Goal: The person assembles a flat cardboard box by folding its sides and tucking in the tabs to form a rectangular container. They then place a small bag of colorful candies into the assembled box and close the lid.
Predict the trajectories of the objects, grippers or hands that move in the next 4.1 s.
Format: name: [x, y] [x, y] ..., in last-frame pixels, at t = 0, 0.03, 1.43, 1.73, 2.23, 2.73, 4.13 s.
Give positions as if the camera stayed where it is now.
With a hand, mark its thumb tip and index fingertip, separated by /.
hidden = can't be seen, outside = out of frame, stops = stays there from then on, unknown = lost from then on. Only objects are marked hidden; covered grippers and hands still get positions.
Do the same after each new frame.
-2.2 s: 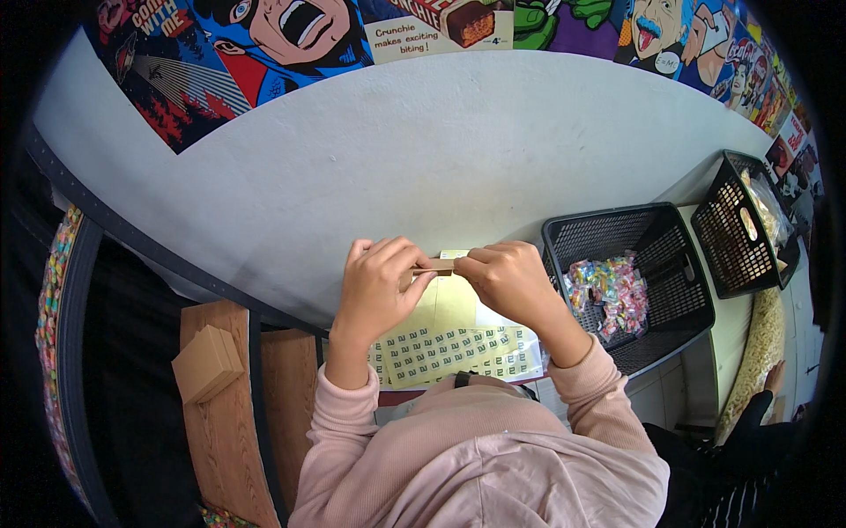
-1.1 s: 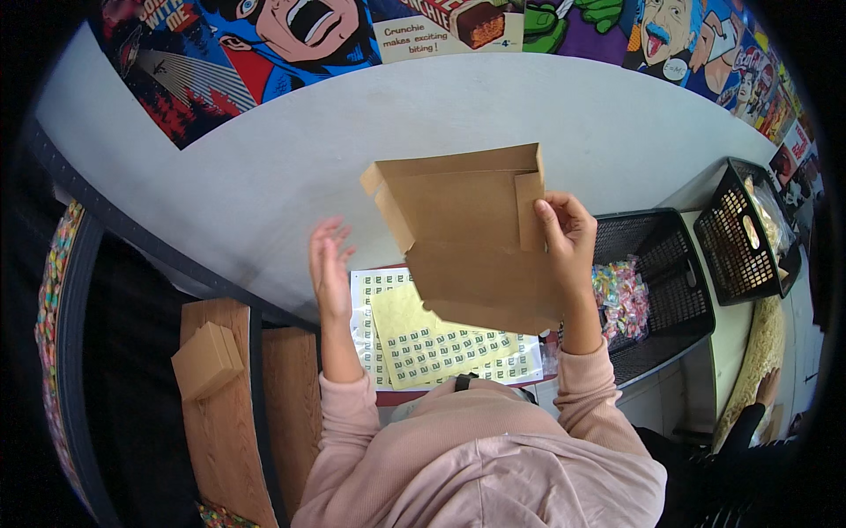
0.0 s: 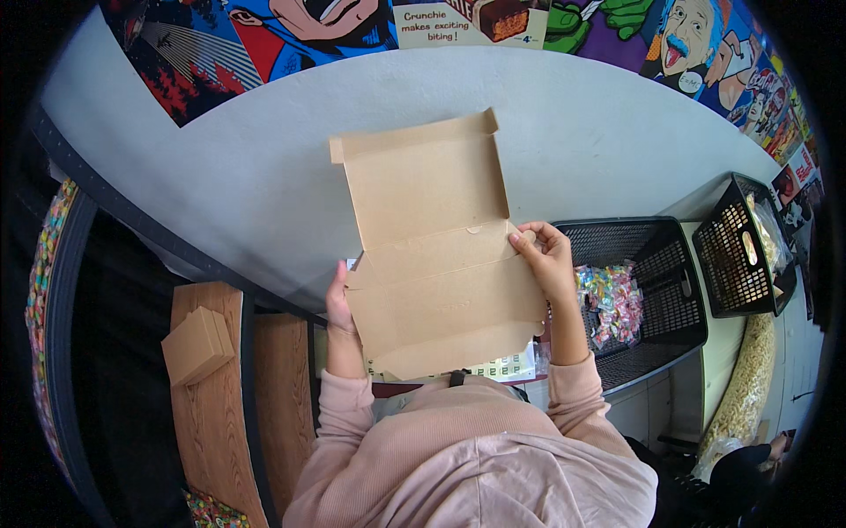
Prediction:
brown cardboard folding box: [438, 253] [438, 257] [451, 275] [440, 269] [431, 274] [434, 280] [430, 267]
left hand: [328, 259]/[375, 246] [330, 262]/[377, 250] [382, 306]/[388, 278] [375, 304]/[379, 277] [339, 290]/[364, 259] [358, 292]/[370, 283] [342, 277]/[380, 267]
right hand: [512, 235]/[515, 232] [512, 238]/[516, 235] [498, 276]/[499, 265] [506, 270]/[509, 265] [493, 259]/[503, 260] [492, 268]/[503, 269] [478, 256]/[476, 274]

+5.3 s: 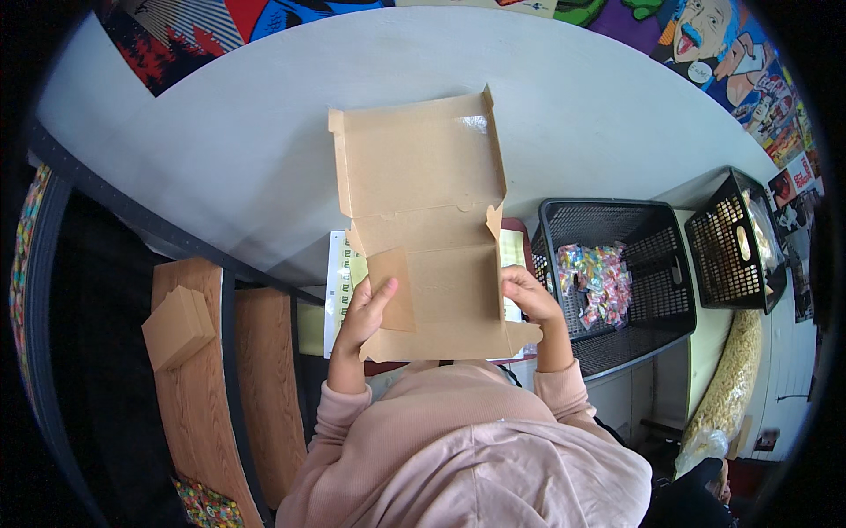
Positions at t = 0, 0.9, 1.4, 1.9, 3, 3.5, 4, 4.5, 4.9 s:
brown cardboard folding box: [426, 230] [402, 231] [407, 254] [370, 224] [360, 234] [375, 206] [405, 178] stops
left hand: [390, 280]/[400, 267] [396, 330]/[397, 322] [362, 303]/[379, 311] [344, 292]/[360, 289] [385, 318]/[387, 295] [388, 307]/[393, 281] [347, 290]/[386, 270] [376, 292]/[392, 304] [380, 298]/[388, 309]
right hand: [502, 280]/[481, 290] [481, 318]/[486, 323] [466, 274]/[468, 291] [482, 282]/[479, 272] [490, 281]/[492, 281] [487, 271]/[489, 288] [475, 263]/[481, 278] [490, 259]/[491, 280] [496, 258]/[489, 275]

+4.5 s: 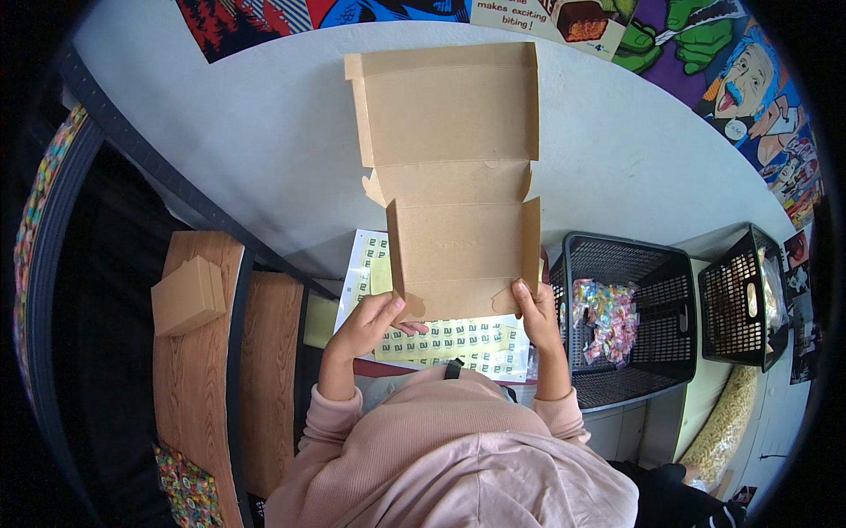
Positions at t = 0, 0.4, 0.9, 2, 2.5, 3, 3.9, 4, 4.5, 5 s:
brown cardboard folding box: [455, 187] [452, 191] [449, 195] [433, 251] [417, 225] [411, 222] [414, 233] [414, 234] [415, 233] [416, 240]
left hand: [400, 297]/[413, 311] [404, 304]/[409, 315] [403, 332]/[402, 328] [452, 266]/[453, 241] [461, 264]/[453, 232] [474, 285]/[469, 254] [464, 289]/[448, 254] [463, 288]/[446, 255] [461, 284]/[444, 259] [465, 290]/[449, 253]
right hand: [515, 282]/[511, 302] [521, 282]/[511, 297] [518, 291]/[512, 305] [505, 317]/[516, 292] [522, 310]/[522, 275] [497, 289]/[514, 273] [480, 271]/[512, 267] [479, 271]/[510, 267] [477, 270]/[507, 267] [492, 274]/[497, 268]

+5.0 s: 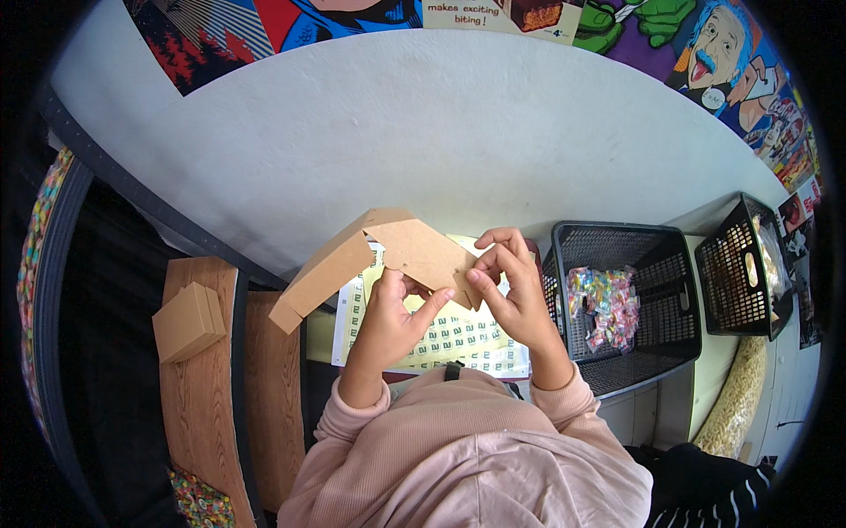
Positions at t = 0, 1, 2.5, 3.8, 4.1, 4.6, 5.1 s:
brown cardboard folding box: [394, 247] [405, 245] [450, 299] [442, 328] [440, 326] [443, 328] [440, 334]
left hand: [447, 292]/[428, 256] [445, 292]/[435, 253] [443, 329]/[456, 309] [441, 337]/[454, 339] [440, 337]/[447, 342] [446, 346]/[444, 337] [442, 356]/[438, 347]
right hand: [472, 273]/[477, 267] [447, 319]/[463, 271] [466, 313]/[456, 282] [483, 353]/[469, 337] [477, 350]/[470, 338] [475, 351]/[468, 323] [476, 360]/[467, 337]

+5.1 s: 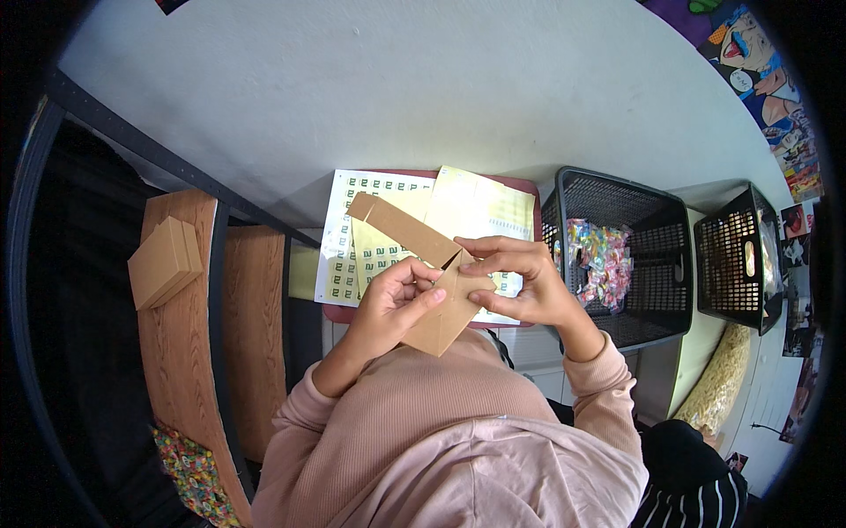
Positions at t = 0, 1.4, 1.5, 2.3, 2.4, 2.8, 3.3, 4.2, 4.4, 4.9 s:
brown cardboard folding box: [439, 268] [437, 233] [437, 227] [458, 196] [459, 200] [434, 188] [409, 168] [397, 167] [406, 181] [413, 162]
left hand: [439, 293]/[435, 283] [436, 321]/[420, 298] [435, 322]/[421, 301] [393, 207]/[405, 199] [397, 211]/[407, 183] [441, 198]/[435, 158] [430, 202]/[429, 167] [413, 199]/[399, 156] [407, 194]/[404, 162] [415, 205]/[414, 173]
right hand: [478, 300]/[469, 272] [532, 242]/[500, 229] [533, 237]/[500, 224] [520, 174]/[512, 120] [526, 190]/[510, 128] [481, 220]/[473, 165] [464, 178]/[493, 158] [449, 183]/[470, 169] [464, 173]/[472, 170] [461, 195]/[479, 186]

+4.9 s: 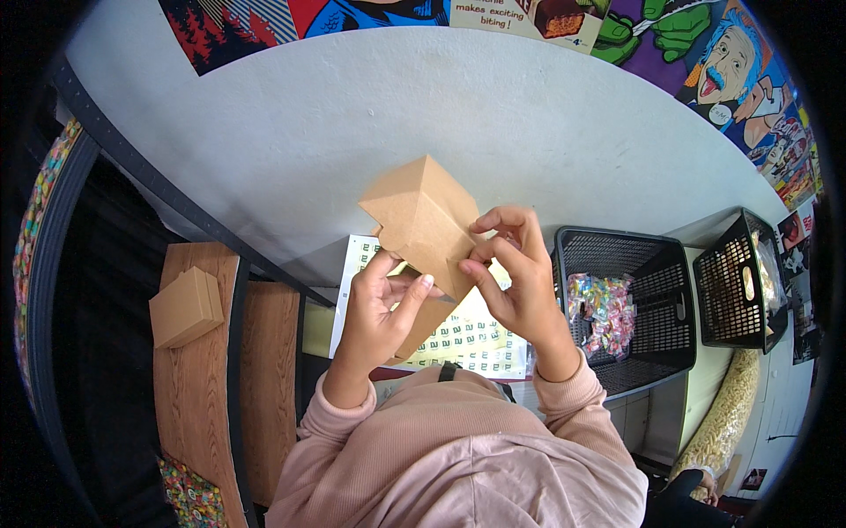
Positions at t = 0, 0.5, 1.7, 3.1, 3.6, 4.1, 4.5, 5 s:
brown cardboard folding box: [423, 240] [426, 262] [401, 329] [400, 345] [401, 344] [401, 335] [406, 311] [443, 301]
left hand: [425, 278]/[424, 250] [428, 271]/[426, 237] [391, 312]/[399, 304] [411, 318]/[418, 328] [411, 316]/[412, 318] [419, 334]/[422, 327] [422, 359]/[428, 322] [415, 380]/[416, 370]
right hand: [464, 268]/[478, 260] [462, 262]/[470, 253] [435, 315]/[428, 284] [442, 341]/[432, 328] [448, 341]/[439, 328] [436, 354]/[435, 321] [432, 339]/[434, 306] [527, 251]/[510, 241]

